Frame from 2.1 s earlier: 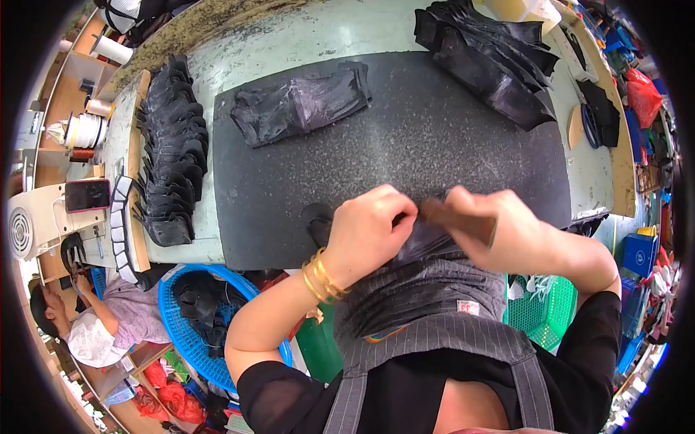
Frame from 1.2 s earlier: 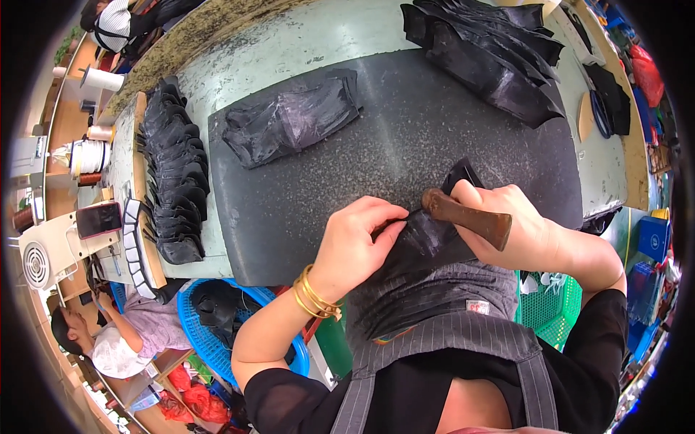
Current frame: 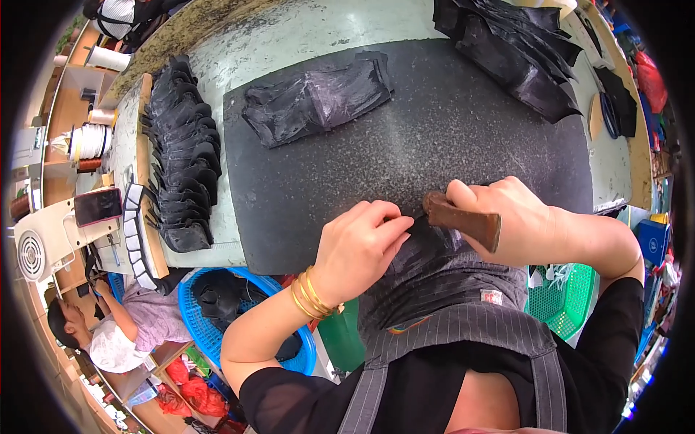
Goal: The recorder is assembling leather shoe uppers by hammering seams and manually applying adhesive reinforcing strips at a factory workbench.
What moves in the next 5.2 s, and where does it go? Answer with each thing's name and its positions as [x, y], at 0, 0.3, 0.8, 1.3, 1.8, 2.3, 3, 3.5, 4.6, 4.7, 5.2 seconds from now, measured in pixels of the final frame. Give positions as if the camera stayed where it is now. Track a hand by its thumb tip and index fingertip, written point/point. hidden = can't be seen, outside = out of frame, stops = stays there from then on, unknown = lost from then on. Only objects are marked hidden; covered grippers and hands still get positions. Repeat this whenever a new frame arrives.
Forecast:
rusty cobbler's hammer: [463, 220] [452, 223] [469, 214] [444, 234] [432, 244] [442, 230] [577, 200] [500, 109] [517, 178] [525, 182] [543, 204]
black leather shoe upper: [432, 243] [428, 245] [420, 239] [423, 241] [427, 237] [436, 222] [527, 81] stops
black leather shoe upper: [320, 100] [320, 100] [320, 100] [320, 100] [320, 100] [320, 100] [320, 100] [346, 153] [451, 242] [466, 239] [467, 246]
left hand: [402, 238]/[406, 222] [401, 249]/[406, 233] [382, 249]/[387, 238] [380, 244]/[377, 225] [381, 245]/[377, 230] [375, 239]/[375, 221] [456, 35]/[456, 3] [341, 161]/[328, 145] [433, 232]/[445, 199] [448, 239]/[476, 193] [468, 234]/[463, 222]
right hand: [466, 228]/[441, 211] [451, 237]/[439, 221] [444, 226]/[415, 209] [436, 247]/[407, 234] [431, 257]/[409, 247] [431, 244]/[409, 233] [563, 202]/[563, 195] [465, 141]/[457, 102] [475, 210]/[471, 175] [490, 207]/[485, 185] [507, 211]/[518, 194]

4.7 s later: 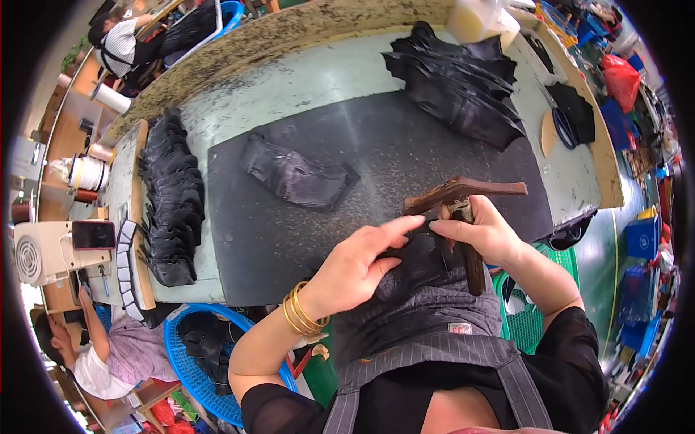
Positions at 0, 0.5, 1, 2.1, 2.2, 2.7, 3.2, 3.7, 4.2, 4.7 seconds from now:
rusty cobbler's hammer: [464, 203] [489, 221] [524, 247] [469, 237] [465, 240] [461, 245] [453, 250] [444, 251] [445, 255] [471, 219]
black leather shoe upper: [410, 260] [417, 266] [401, 257] [385, 258] [387, 259] [400, 262] [389, 268] [387, 268] [373, 273] [413, 251]
left hand: [396, 263]/[415, 219] [416, 258]/[413, 249] [415, 243]/[414, 233] [418, 247]/[420, 238] [410, 250]/[414, 239] [406, 250]/[410, 237] [399, 257]/[401, 249] [395, 251]/[396, 250] [350, 283]/[321, 286] [403, 236]/[402, 224]
right hand: [431, 230]/[428, 212] [452, 233]/[462, 217] [493, 258]/[504, 246] [457, 250]/[441, 233] [455, 252]/[439, 233] [450, 258]/[434, 239] [455, 260]/[432, 245] [449, 261]/[423, 242] [432, 262]/[427, 245] [449, 234]/[437, 217]

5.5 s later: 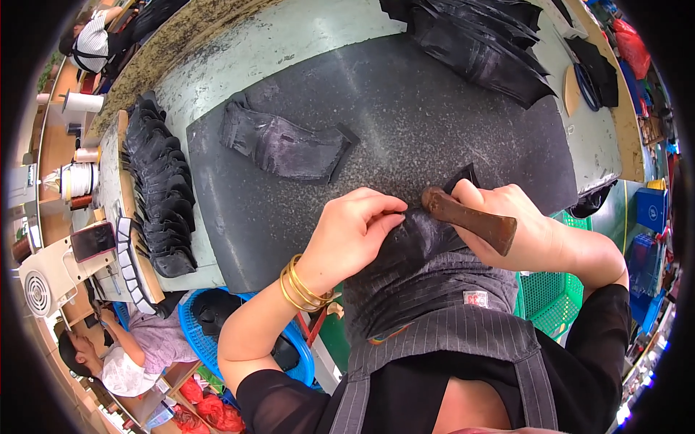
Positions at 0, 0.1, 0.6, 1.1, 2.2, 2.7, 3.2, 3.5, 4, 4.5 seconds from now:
rusty cobbler's hammer: [469, 219] [469, 220] [455, 227] [443, 232] [430, 213] [412, 237] [408, 252] [393, 258] [553, 195] [549, 173]
black leather shoe upper: [418, 231] [420, 233] [415, 243] [413, 251] [401, 246] [384, 261] [383, 258] [381, 257] [435, 226] [475, 76]
left hand: [395, 225]/[400, 211] [394, 225]/[400, 214] [396, 233]/[402, 212] [389, 246]/[396, 230] [365, 255]/[371, 242] [356, 261]/[358, 247] [347, 259]/[345, 240] [344, 263]/[338, 236] [364, 200]/[371, 185] [301, 152]/[296, 130]
right hand: [458, 232]/[436, 212] [458, 233]/[434, 211] [448, 240]/[423, 218] [438, 246]/[419, 226] [417, 235]/[393, 212] [409, 257]/[385, 239] [402, 265]/[379, 256] [391, 268]/[359, 257] [509, 209]/[493, 177] [542, 174]/[540, 179]

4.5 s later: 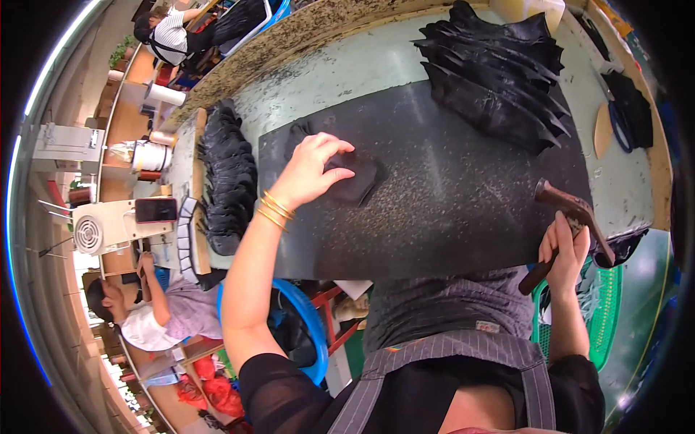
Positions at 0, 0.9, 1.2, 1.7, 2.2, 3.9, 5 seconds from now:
rusty cobbler's hammer: [565, 214] [502, 209] [517, 240] [491, 232] [479, 241] [481, 229] [451, 238]
black leather shoe upper: [342, 174] [427, 270] [422, 254] [426, 253] [415, 255] [447, 241] [428, 257]
left hand: [350, 172]/[348, 154] [435, 259]/[449, 244] [440, 237]/[441, 228] [439, 241]/[444, 230] [437, 242]/[439, 233] [426, 225]/[427, 218] [402, 243]/[406, 234]
right hand: [558, 215]/[556, 220] [466, 228]/[473, 216] [493, 248]/[495, 224] [472, 242]/[460, 221] [471, 247]/[454, 226] [469, 238]/[453, 220] [445, 251]/[422, 231]

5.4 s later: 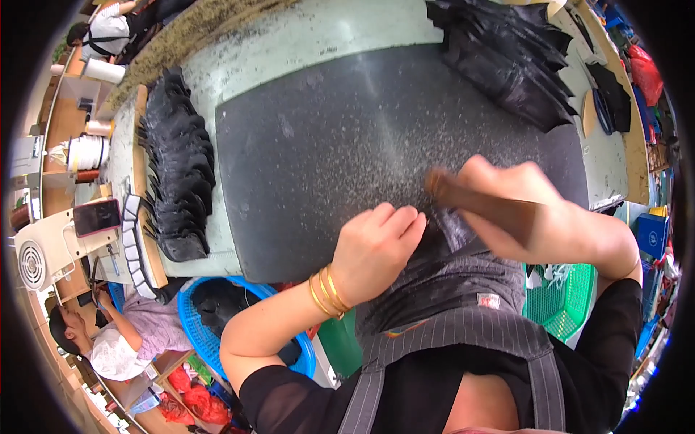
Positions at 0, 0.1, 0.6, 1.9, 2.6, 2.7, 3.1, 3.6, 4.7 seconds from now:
rusty cobbler's hammer: [484, 206] [463, 226] [442, 228] [397, 239] [623, 188] [611, 180] [605, 178] stops
black leather shoe upper: [440, 237] [434, 243] [430, 246] [417, 230] [502, 93] [491, 94] [493, 98] [453, 138] hidden
fanned stack of black leather uppers: [507, 56] [507, 56] [507, 56] [507, 56] [507, 56] [507, 56] [507, 56] [453, 50] [317, 84]
left hand: [409, 235]/[418, 221] [406, 234]/[408, 218] [391, 251]/[397, 240] [369, 248]/[365, 227] [443, 56]/[442, 35] [441, 50]/[415, 7] [459, 48]/outside [407, 72]/[365, 20] [320, 214]/[248, 164]
right hand: [463, 233]/[444, 209] [459, 232]/[430, 210] [440, 242]/[424, 229] [414, 236]/[379, 228] [615, 156]/[611, 165] [606, 150]/[601, 160] [561, 47]/[569, 58] outside [531, 267]/[507, 278]

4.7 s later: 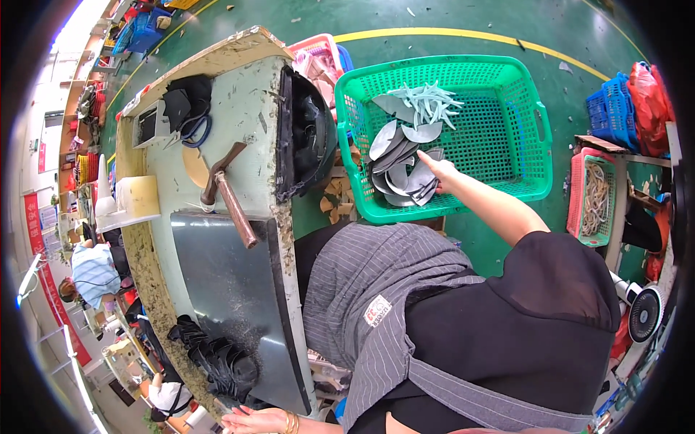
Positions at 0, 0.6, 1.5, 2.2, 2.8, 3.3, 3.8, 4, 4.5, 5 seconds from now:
bundle of grey and black crescent pieces: [402, 165] [396, 163] [412, 187] [400, 168] [187, 252] [196, 237] [198, 236] [194, 233] [163, 225] [146, 184]
bunch of pale blue strips and crescent pieces: [421, 105] [421, 105] hidden hidden [169, 172] [220, 174] [226, 160] [198, 134] [131, 85] [92, 96]
left hand: [224, 420]/[222, 418] [314, 247]/[294, 231] [395, 203]/[361, 170] [404, 238]/[336, 166] [198, 274]/[147, 259] [237, 270]/[190, 244] [232, 269]/[182, 245] [230, 268]/[180, 248] [177, 246]/[155, 239] [193, 198]/[172, 204]
right hand: [417, 151]/[436, 169] [393, 140]/[398, 149] [426, 174]/[423, 164] [430, 167]/[419, 136] [189, 235]/[183, 215] [156, 201]/[145, 167] [173, 179]/[170, 174] [150, 151]/[151, 147] [100, 113]/[99, 108] [56, 128]/[55, 126]

